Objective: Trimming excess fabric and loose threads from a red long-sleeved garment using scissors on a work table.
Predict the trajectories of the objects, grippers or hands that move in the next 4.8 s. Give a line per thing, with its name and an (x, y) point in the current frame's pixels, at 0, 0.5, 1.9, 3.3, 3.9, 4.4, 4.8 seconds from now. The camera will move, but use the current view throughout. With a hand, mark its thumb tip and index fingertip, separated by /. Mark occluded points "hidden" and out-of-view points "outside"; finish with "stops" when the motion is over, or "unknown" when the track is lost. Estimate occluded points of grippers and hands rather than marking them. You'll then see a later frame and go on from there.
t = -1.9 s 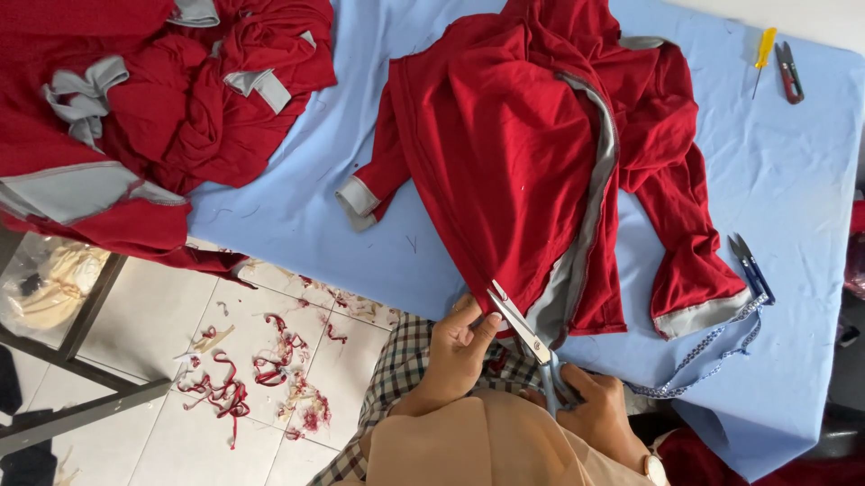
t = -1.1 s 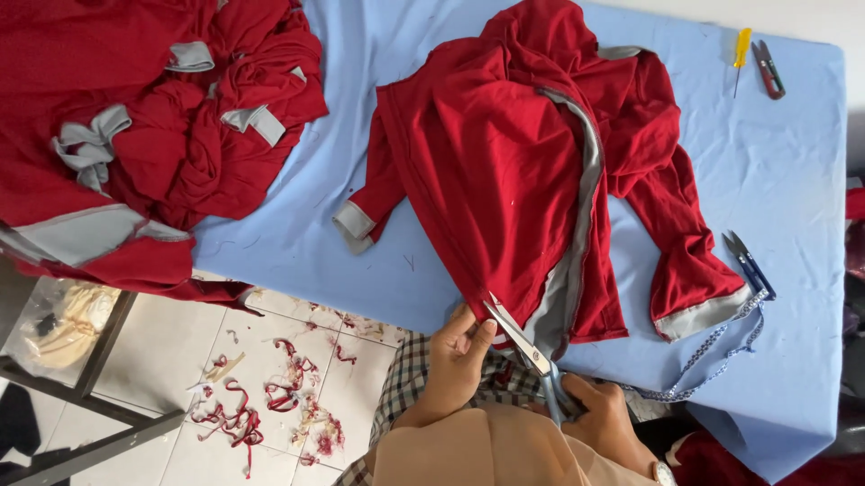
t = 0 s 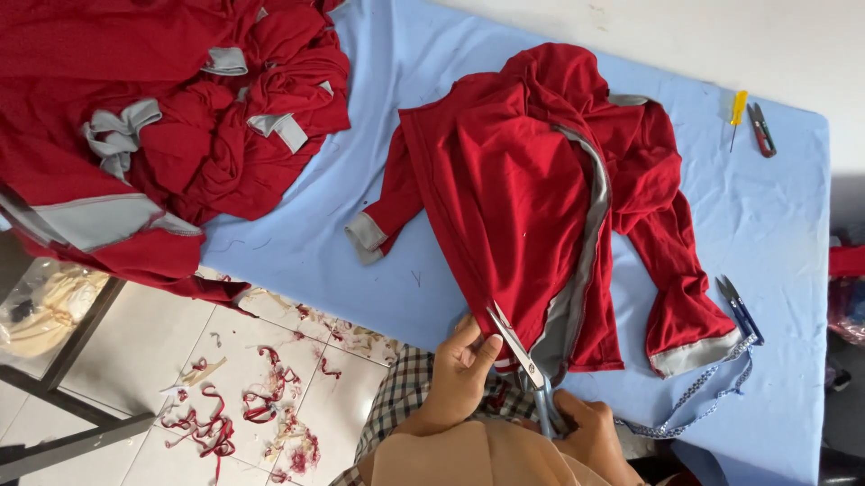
large scissors with blue-gray handles: (532, 373) (536, 370) (529, 363) stops
red long-sleeved garment with gray trim: (547, 205) (547, 205) (543, 208) (534, 212) stops
left hand: (498, 337)/(504, 306) (495, 334)/(508, 324) (493, 331)/(500, 300) (482, 326)/(498, 323) (478, 321)/(486, 333) (482, 326)/(490, 311) (478, 323)/(492, 308)
right hand: (521, 426)/(567, 431) (526, 417)/(567, 428) (511, 413)/(557, 422) (513, 415)/(556, 420) (523, 418)/(561, 423) (509, 407)/(556, 419) (528, 419)/(560, 416)

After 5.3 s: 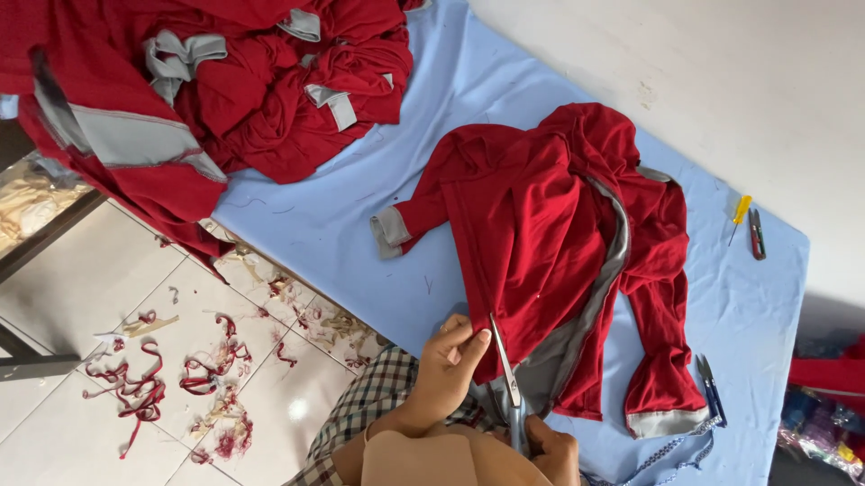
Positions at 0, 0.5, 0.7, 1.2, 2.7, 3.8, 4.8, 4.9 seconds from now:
left hand: (485, 336)/(490, 350) (492, 347)/(502, 338) (483, 336)/(490, 348) (488, 344)/(501, 322) (485, 342)/(497, 339) (475, 332)/(473, 355) (469, 333)/(457, 360) (471, 336)/(473, 346)
right hand: (493, 438)/(531, 453) (488, 432)/(526, 452) (487, 436)/(523, 455) (483, 433)/(522, 448) (485, 437)/(527, 447) (484, 435)/(514, 447) stops

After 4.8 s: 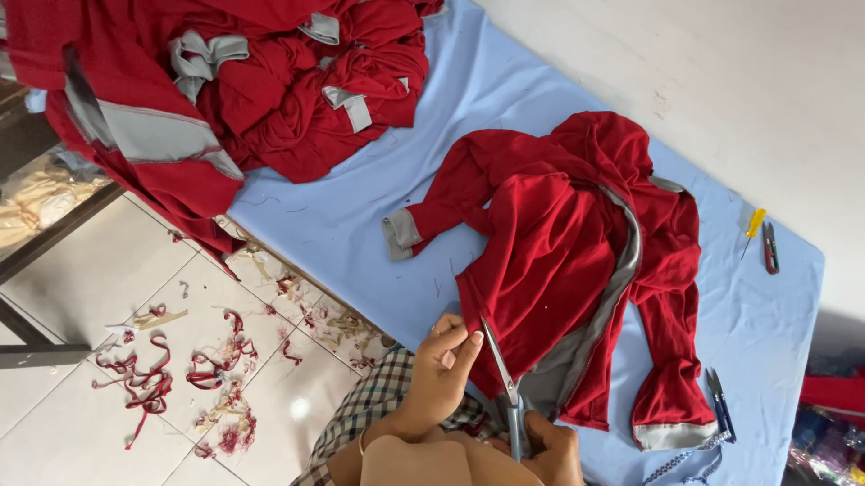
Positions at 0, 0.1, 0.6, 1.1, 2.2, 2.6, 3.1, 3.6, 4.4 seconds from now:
left hand: (477, 336)/(464, 363) (479, 340)/(481, 350) (487, 344)/(494, 346) (482, 341)/(488, 343) (485, 346)/(486, 357) (488, 348)/(469, 370) (477, 335)/(465, 360) (475, 338)/(482, 316) (479, 337)/(487, 327)
right hand: (488, 443)/(515, 450) (488, 444)/(519, 450) (490, 433)/(531, 444) (487, 443)/(530, 450) (490, 438)/(535, 445) (489, 439)/(539, 447) (492, 440)/(541, 450) (493, 447)/(537, 452) (497, 442)/(538, 458)

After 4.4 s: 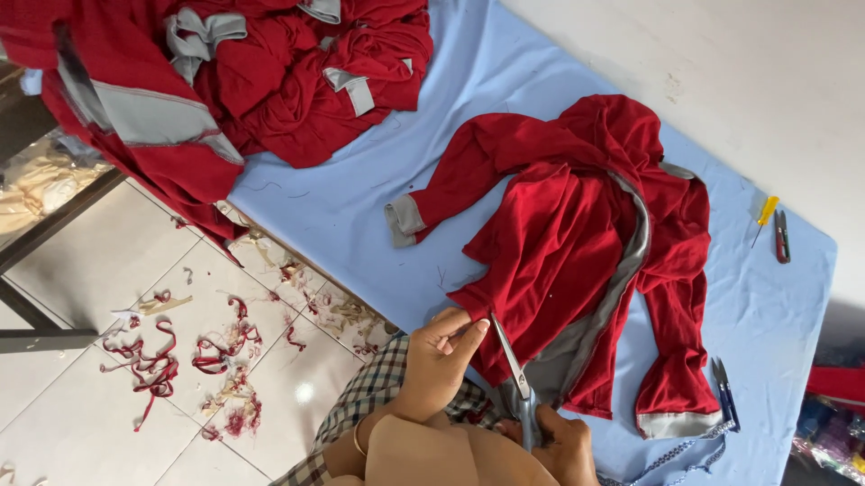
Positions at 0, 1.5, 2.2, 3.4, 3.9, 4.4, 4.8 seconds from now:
left hand: (484, 326)/(492, 316) (493, 342)/(481, 358) (493, 342)/(482, 358) (501, 342)/(495, 354) (493, 332)/(495, 351) (499, 340)/(483, 360) (497, 333)/(485, 359)

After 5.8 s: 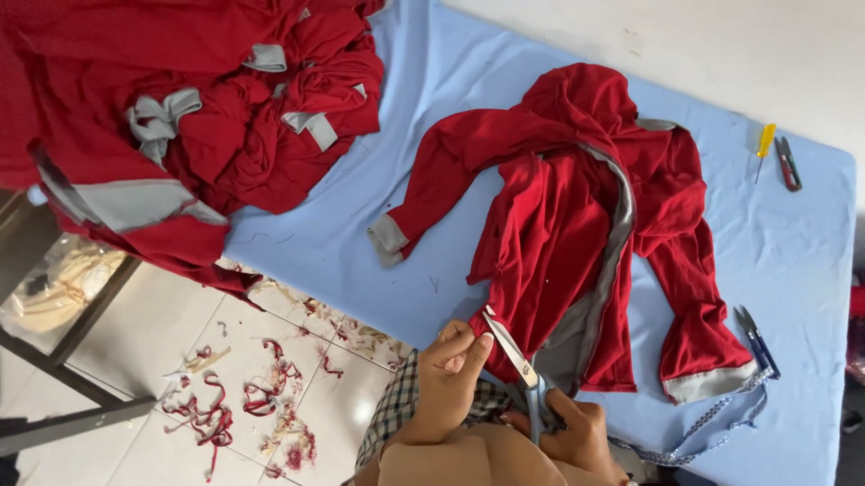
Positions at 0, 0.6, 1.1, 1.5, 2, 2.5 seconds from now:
large scissors with blue-gray handles: (528, 374) (526, 375) (509, 378) (486, 386) (470, 389) (470, 386)
red long-sleeved garment with gray trim: (585, 223) (594, 222) (583, 224) (574, 228) stops
left hand: (487, 339)/(468, 369) (485, 337)/(478, 360) (440, 311)/(445, 297) (397, 318)/(399, 315) (397, 323)/(402, 326) (400, 322)/(404, 325)
right hand: (509, 418)/(558, 429) (511, 414)/(551, 422) (508, 439)/(523, 440) (500, 441)/(510, 444) (485, 448)/(499, 443) (466, 438)/(497, 437)

